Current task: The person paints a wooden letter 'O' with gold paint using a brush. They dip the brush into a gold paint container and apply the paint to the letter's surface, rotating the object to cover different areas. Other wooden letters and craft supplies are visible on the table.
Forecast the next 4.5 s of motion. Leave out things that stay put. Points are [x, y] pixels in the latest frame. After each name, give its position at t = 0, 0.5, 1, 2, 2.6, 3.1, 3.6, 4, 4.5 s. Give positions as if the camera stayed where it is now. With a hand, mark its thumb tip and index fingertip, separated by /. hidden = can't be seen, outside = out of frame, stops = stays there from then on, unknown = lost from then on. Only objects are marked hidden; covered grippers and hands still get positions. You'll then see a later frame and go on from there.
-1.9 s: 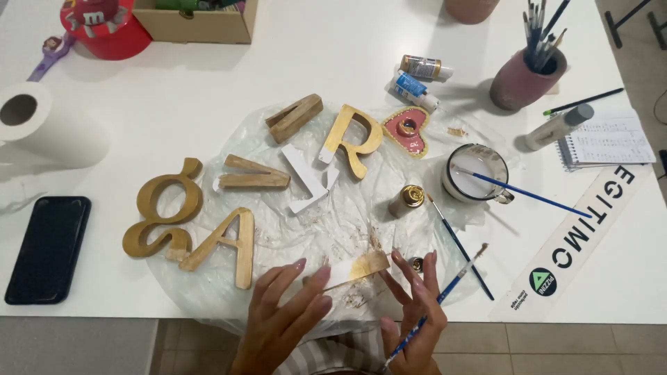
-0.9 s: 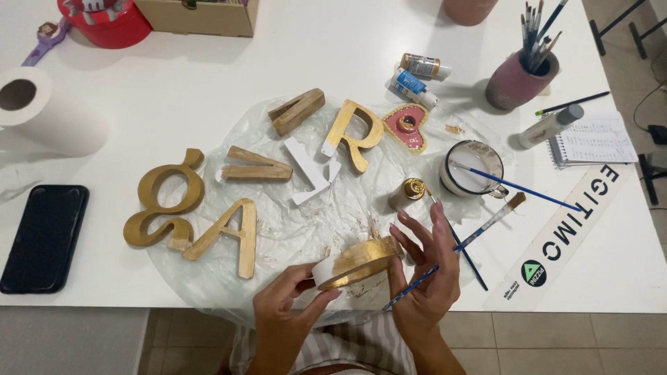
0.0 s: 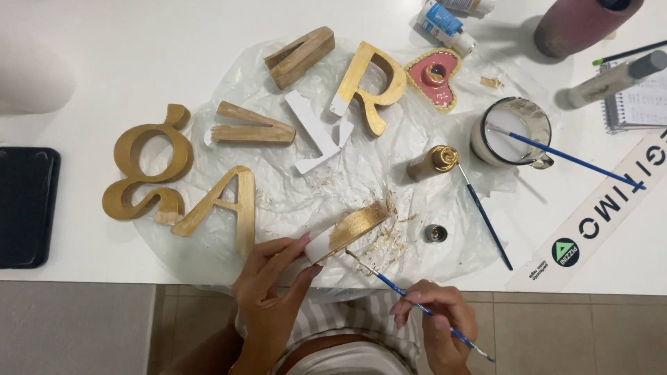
paint-stained blue paintbrush: [417, 303] [404, 304] [402, 302] [430, 291] [422, 301] [419, 308] [420, 306] [410, 305] [412, 305]
left hand: [318, 265]/[302, 239] [319, 268]/[301, 247] [320, 266]/[302, 247] [325, 268]/[307, 249] [327, 268]/[308, 250] [328, 269]/[309, 252] stops
right hand: [439, 316]/[415, 300] [398, 302]/[392, 290] [397, 295]/[390, 287] [411, 278]/[403, 267] [405, 285]/[390, 276] [401, 293]/[386, 287] [402, 292]/[388, 286] [392, 290]/[379, 281] [397, 288]/[383, 281]

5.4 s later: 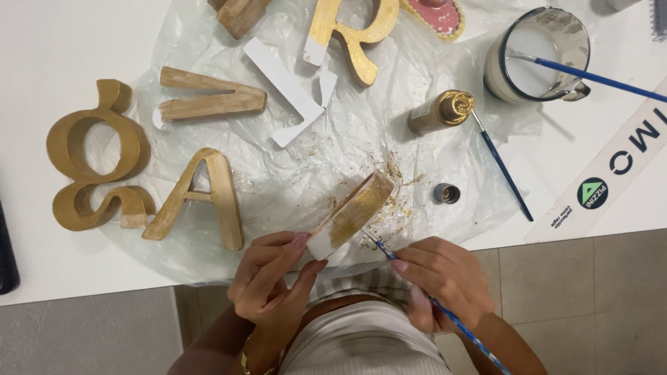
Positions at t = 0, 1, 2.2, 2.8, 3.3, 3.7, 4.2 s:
paint-stained blue paintbrush: [432, 300] [442, 293] [425, 293] [448, 224] [444, 224] [484, 270] [428, 220]
right hand: [415, 275]/[399, 266] [430, 280]/[413, 255] [403, 256]/[419, 272] [432, 228]/[420, 223] [422, 230]/[410, 221] [447, 246]/[439, 239] [409, 226]/[396, 222]

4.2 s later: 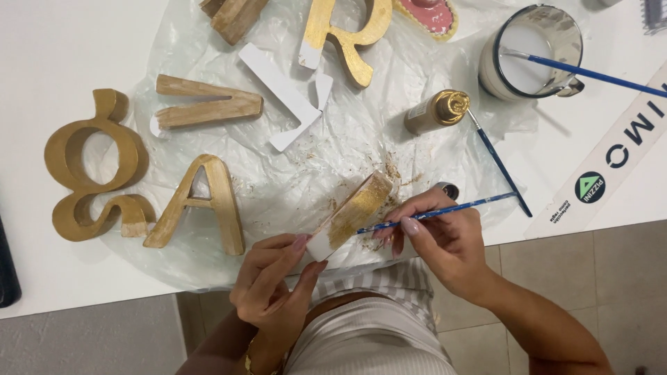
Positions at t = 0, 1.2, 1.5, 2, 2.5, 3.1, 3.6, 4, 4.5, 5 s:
paint-stained blue paintbrush: [425, 216] [436, 227] [462, 279] [436, 234] [444, 259] [443, 271] [458, 237] [425, 267] [446, 277] [429, 294]
right hand: [407, 222]/[393, 218] [408, 227]/[396, 217] [428, 258]/[409, 242] [409, 231]/[401, 226] [407, 245]/[409, 232] [412, 247]/[406, 232] [430, 235]/[411, 229] [395, 259]/[377, 250] [413, 266]/[391, 260] [395, 271]/[379, 265]

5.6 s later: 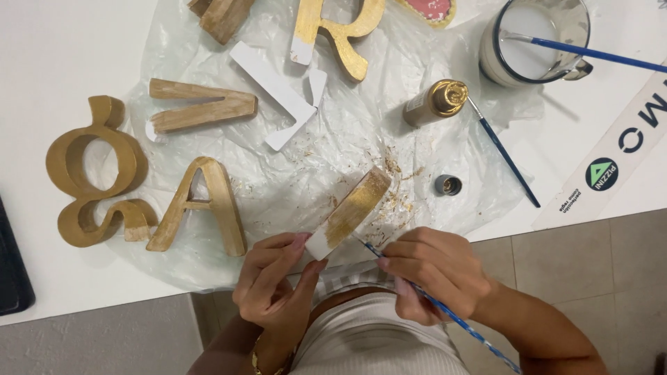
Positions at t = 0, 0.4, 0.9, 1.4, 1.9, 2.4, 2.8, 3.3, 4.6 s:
paint-stained blue paintbrush: [436, 303] [429, 304] [425, 302] [427, 296] [424, 293] [424, 299] [424, 297] [445, 225] [462, 255]
right hand: [401, 268]/[383, 263] [399, 269]/[383, 262] [414, 276]/[391, 265] [409, 267]/[389, 252] [401, 283]/[388, 247] [396, 303]/[396, 259] [403, 264]/[399, 252] [429, 225]/[414, 232] [421, 242]/[408, 235]

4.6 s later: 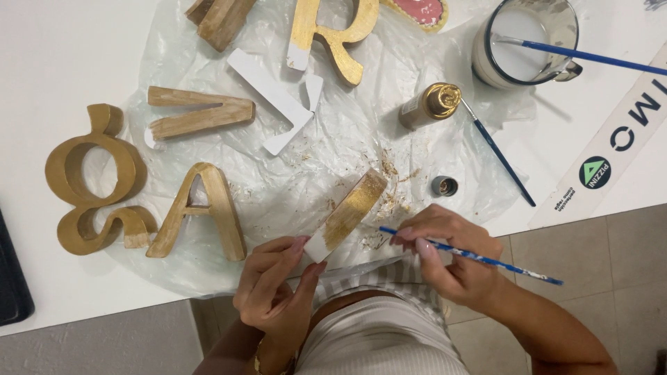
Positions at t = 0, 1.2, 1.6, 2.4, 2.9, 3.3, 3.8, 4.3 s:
gold and white wooden letter O: [346, 215] [348, 214] [347, 215] [350, 215] [348, 216] [348, 215] [346, 216] [329, 204]
paint-stained blue paintbrush: [456, 251] [435, 301] [423, 298] [439, 306] [436, 298] [441, 294] [432, 280] [495, 286]
left hand: [320, 253]/[299, 249] [320, 256]/[299, 249] [320, 255]/[299, 249] [324, 255]/[302, 249] [321, 255]/[301, 250] [322, 255]/[302, 249] [319, 254]/[299, 249] [314, 249]/[281, 240]
right hand: [417, 239]/[403, 232] [416, 269]/[391, 265] [399, 263]/[377, 257] [403, 269]/[380, 269] [395, 271]/[374, 270] [402, 272]/[381, 269] [395, 268]/[372, 265] [468, 267]/[458, 256]

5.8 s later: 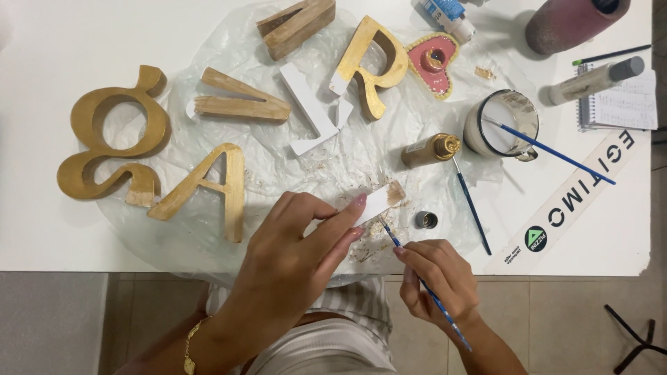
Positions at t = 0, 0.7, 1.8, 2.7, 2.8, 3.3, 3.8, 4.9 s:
gold and white wooden letter O: [363, 209] [385, 203] [389, 203] [383, 206] [383, 206] [374, 212] [373, 213] [339, 191]
paint-stained blue paintbrush: [424, 282] [429, 281] [433, 290] [454, 272] [444, 263] [449, 278] [437, 274] [473, 310]
left hand: [356, 229]/[363, 199] [386, 225]/[395, 193] [385, 228]/[395, 193] [376, 227]/[385, 197] [374, 228]/[383, 198] [363, 229]/[370, 205] [358, 236]/[364, 208] [289, 209]/[271, 172]
right hand: [412, 261]/[400, 252] [419, 269]/[410, 252] [431, 274]/[414, 259] [440, 256]/[426, 254] [434, 250]/[415, 242] [438, 266]/[421, 257] [425, 262]/[408, 253] [468, 301]/[454, 293]

